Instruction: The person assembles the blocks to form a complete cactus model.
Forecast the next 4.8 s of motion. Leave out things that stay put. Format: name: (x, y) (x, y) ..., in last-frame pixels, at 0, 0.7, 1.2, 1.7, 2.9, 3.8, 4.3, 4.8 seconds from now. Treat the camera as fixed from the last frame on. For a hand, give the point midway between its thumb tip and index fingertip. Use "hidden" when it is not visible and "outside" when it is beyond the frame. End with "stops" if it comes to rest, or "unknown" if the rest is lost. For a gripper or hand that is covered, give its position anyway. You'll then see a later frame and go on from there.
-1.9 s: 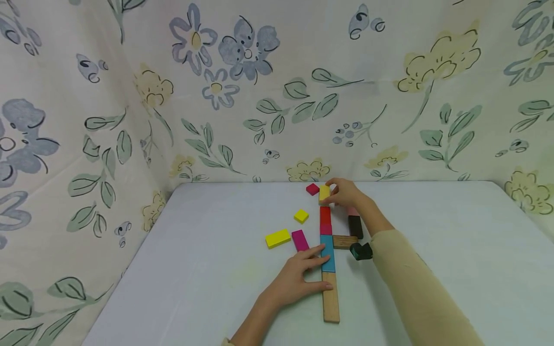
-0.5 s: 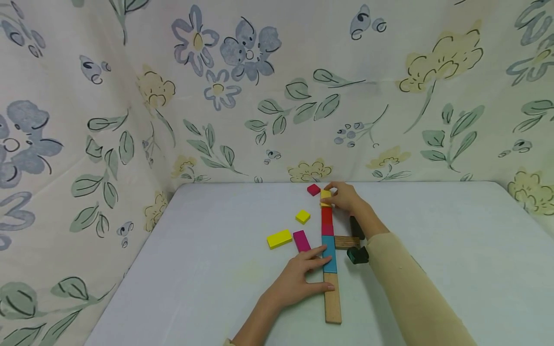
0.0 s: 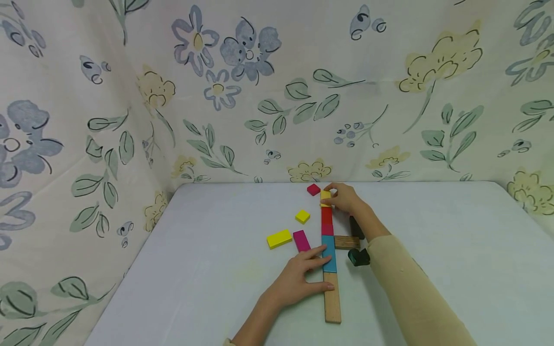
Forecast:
small red square block: (313, 189) (313, 189) (313, 189) (313, 189) (322, 185) stops
right hand: (323, 197) (324, 194) (324, 192) (315, 187) (322, 184) (325, 186) stops

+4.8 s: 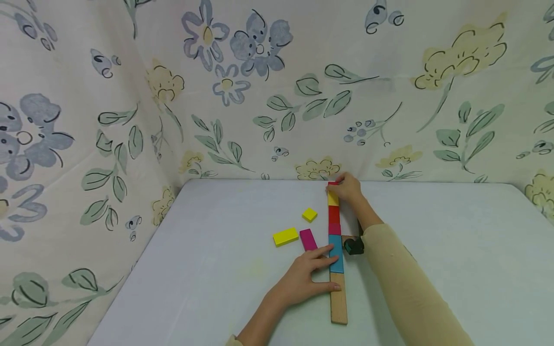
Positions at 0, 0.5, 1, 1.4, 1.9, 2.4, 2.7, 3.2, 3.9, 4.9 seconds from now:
left hand: (342, 273) (341, 273) (342, 272) (342, 272) (342, 272) (342, 273) (342, 272) (342, 271) (315, 252) (285, 237)
right hand: (334, 185) (334, 185) (340, 182) (349, 192) (360, 211) (358, 224) stops

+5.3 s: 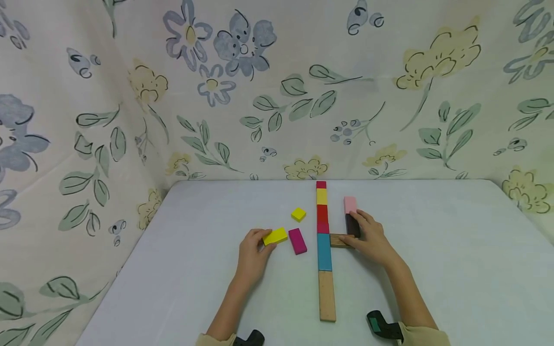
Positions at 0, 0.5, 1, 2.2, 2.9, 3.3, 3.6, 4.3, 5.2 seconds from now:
bright yellow rectangular block: (275, 235) (280, 232) (298, 228) (303, 217) stops
magenta rectangular block: (298, 241) (298, 241) (298, 241) (298, 241) (298, 241) (298, 241) (298, 241) (297, 240) (297, 228)
left hand: (273, 239) (278, 233) (296, 227) (300, 217) (302, 217) (300, 216) (294, 219) (296, 241) (297, 228)

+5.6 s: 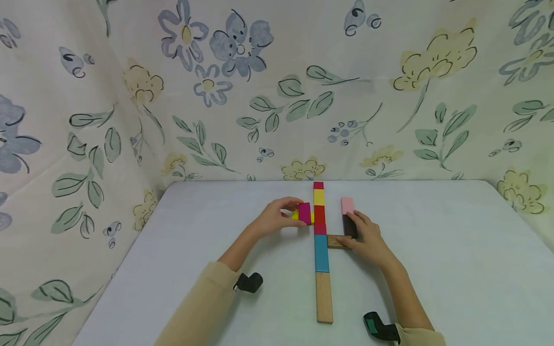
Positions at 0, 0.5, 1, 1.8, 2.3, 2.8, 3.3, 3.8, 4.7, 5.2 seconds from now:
magenta rectangular block: (305, 213) (308, 210) (303, 206) (307, 208) (291, 200) (292, 200) stops
small yellow square block: (300, 205) (300, 205) (300, 205) (300, 205) (280, 199) stops
left hand: (304, 214) (307, 210) (303, 206) (306, 209) (291, 200) (292, 199) (293, 197) (294, 200) (293, 200) (280, 194)

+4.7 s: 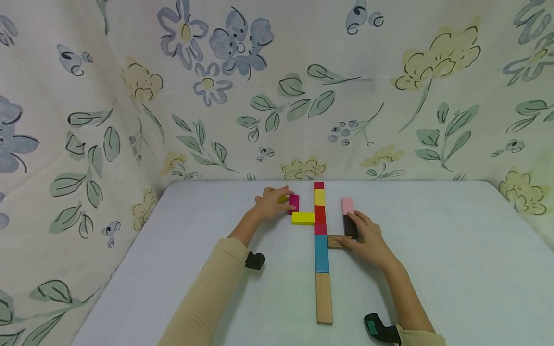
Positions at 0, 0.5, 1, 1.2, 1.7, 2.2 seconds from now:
left hand: (294, 200) (280, 194) (280, 193) (281, 191) (283, 188) unknown

